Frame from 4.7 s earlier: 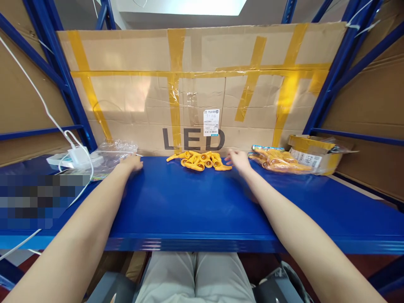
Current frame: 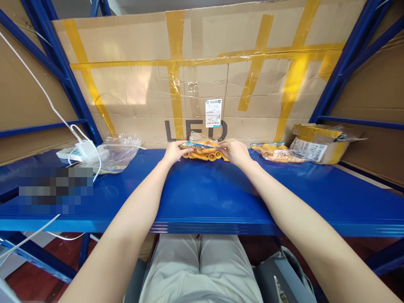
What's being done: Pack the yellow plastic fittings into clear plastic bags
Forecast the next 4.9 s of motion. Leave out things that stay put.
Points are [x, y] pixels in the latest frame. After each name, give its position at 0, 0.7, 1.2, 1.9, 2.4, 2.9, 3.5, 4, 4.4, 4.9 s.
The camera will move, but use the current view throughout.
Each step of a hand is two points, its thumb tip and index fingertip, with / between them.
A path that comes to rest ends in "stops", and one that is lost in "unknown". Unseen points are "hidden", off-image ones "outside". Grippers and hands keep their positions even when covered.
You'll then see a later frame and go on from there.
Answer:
clear plastic bag with colorful header: [205, 146] [207, 137] [208, 140] [210, 119] [208, 108] [199, 135] [211, 140] [214, 142] [207, 148] [222, 136]
left hand: [195, 150]/[190, 144] [197, 130]/[195, 125] [196, 134]/[197, 136] [203, 130]/[201, 116] [184, 116]/[182, 106] [185, 124]/[182, 133] [191, 127]/[192, 139] [191, 127]/[190, 141] [190, 131]/[188, 139] [190, 125]/[203, 140]
right hand: [217, 148]/[215, 150] [226, 128]/[223, 128] [217, 135]/[218, 138] [228, 126]/[223, 110] [229, 132]/[222, 112] [221, 139]/[213, 141] [227, 128]/[225, 134] [233, 136]/[233, 136] [222, 135]/[224, 141] [239, 134]/[242, 135]

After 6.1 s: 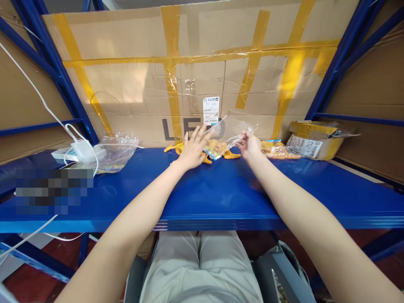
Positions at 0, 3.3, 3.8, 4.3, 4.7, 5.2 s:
clear plastic bag with colorful header: [227, 135] [113, 153] stops
clear plastic bag with colorful header: [277, 151] [277, 151] [277, 151] [272, 145] [260, 138] [232, 123]
left hand: [203, 152]/[213, 131] [191, 164]/[196, 150] [192, 153]/[194, 142] [202, 150]/[204, 138] [199, 152]/[200, 152] [194, 123]/[209, 132]
right hand: [247, 132]/[245, 132] [255, 141]/[250, 139] [265, 144]/[258, 141] [258, 138]/[250, 141] [255, 131]/[249, 134] [249, 112]/[245, 123]

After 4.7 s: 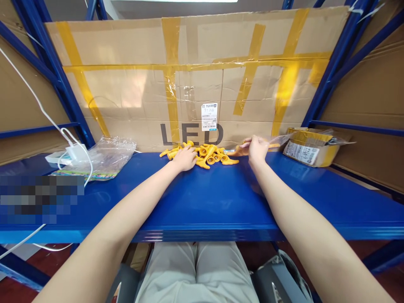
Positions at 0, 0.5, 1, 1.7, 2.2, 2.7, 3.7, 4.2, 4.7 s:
clear plastic bag with colorful header: [258, 146] [229, 131] [195, 142] [198, 146] [200, 144] [198, 137] [216, 135] [205, 142] [199, 144]
left hand: [197, 158]/[198, 158] [192, 129]/[207, 138] [183, 139]/[184, 136] [190, 142]/[194, 140] [186, 139]/[189, 141] [184, 123]/[189, 126] [198, 142]/[202, 136] [184, 134]/[185, 141] [177, 132]/[178, 141]
right hand: [253, 137]/[247, 140] [247, 119]/[242, 131] [221, 137]/[218, 141] [211, 150]/[208, 151] [215, 139]/[214, 139] [216, 116]/[215, 119] [238, 115]/[225, 122] [216, 133]/[215, 134] [219, 129]/[219, 137]

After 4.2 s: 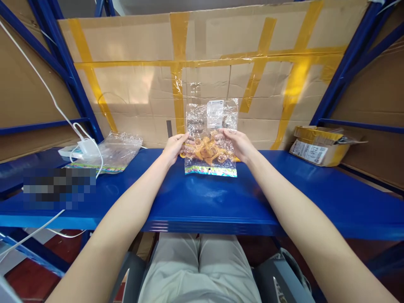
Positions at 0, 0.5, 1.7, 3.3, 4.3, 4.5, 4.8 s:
clear plastic bag with colorful header: [211, 138] [206, 140] [224, 123] [117, 148] stops
left hand: [190, 130]/[191, 137] [183, 128]/[184, 136] [206, 154]/[222, 142] [143, 156]/[140, 147] [186, 143]/[186, 141] [197, 150]/[196, 148] [192, 149]/[194, 146]
right hand: [222, 129]/[221, 130] [225, 125]/[225, 134] [246, 121]/[239, 123] [224, 137]/[221, 137] [213, 152]/[210, 151] [210, 156]/[208, 154] [209, 159]/[208, 154]

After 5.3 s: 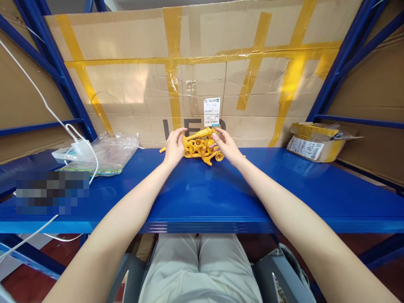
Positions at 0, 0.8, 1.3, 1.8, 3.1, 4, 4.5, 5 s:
yellow plastic fitting: [199, 134] [200, 137] [200, 143] [203, 146] hidden hidden hidden hidden
yellow plastic fitting: hidden hidden hidden hidden [170, 135] [159, 152] [147, 152] hidden
left hand: [181, 134]/[186, 131] [185, 143]/[188, 132] [185, 144]/[191, 133] [189, 147]/[195, 136] [168, 143]/[175, 141] [168, 162]/[167, 158] [156, 165]/[157, 160] unknown
right hand: [211, 135]/[211, 129] [211, 135]/[212, 136] [206, 146]/[207, 143] [206, 150]/[206, 147] stops

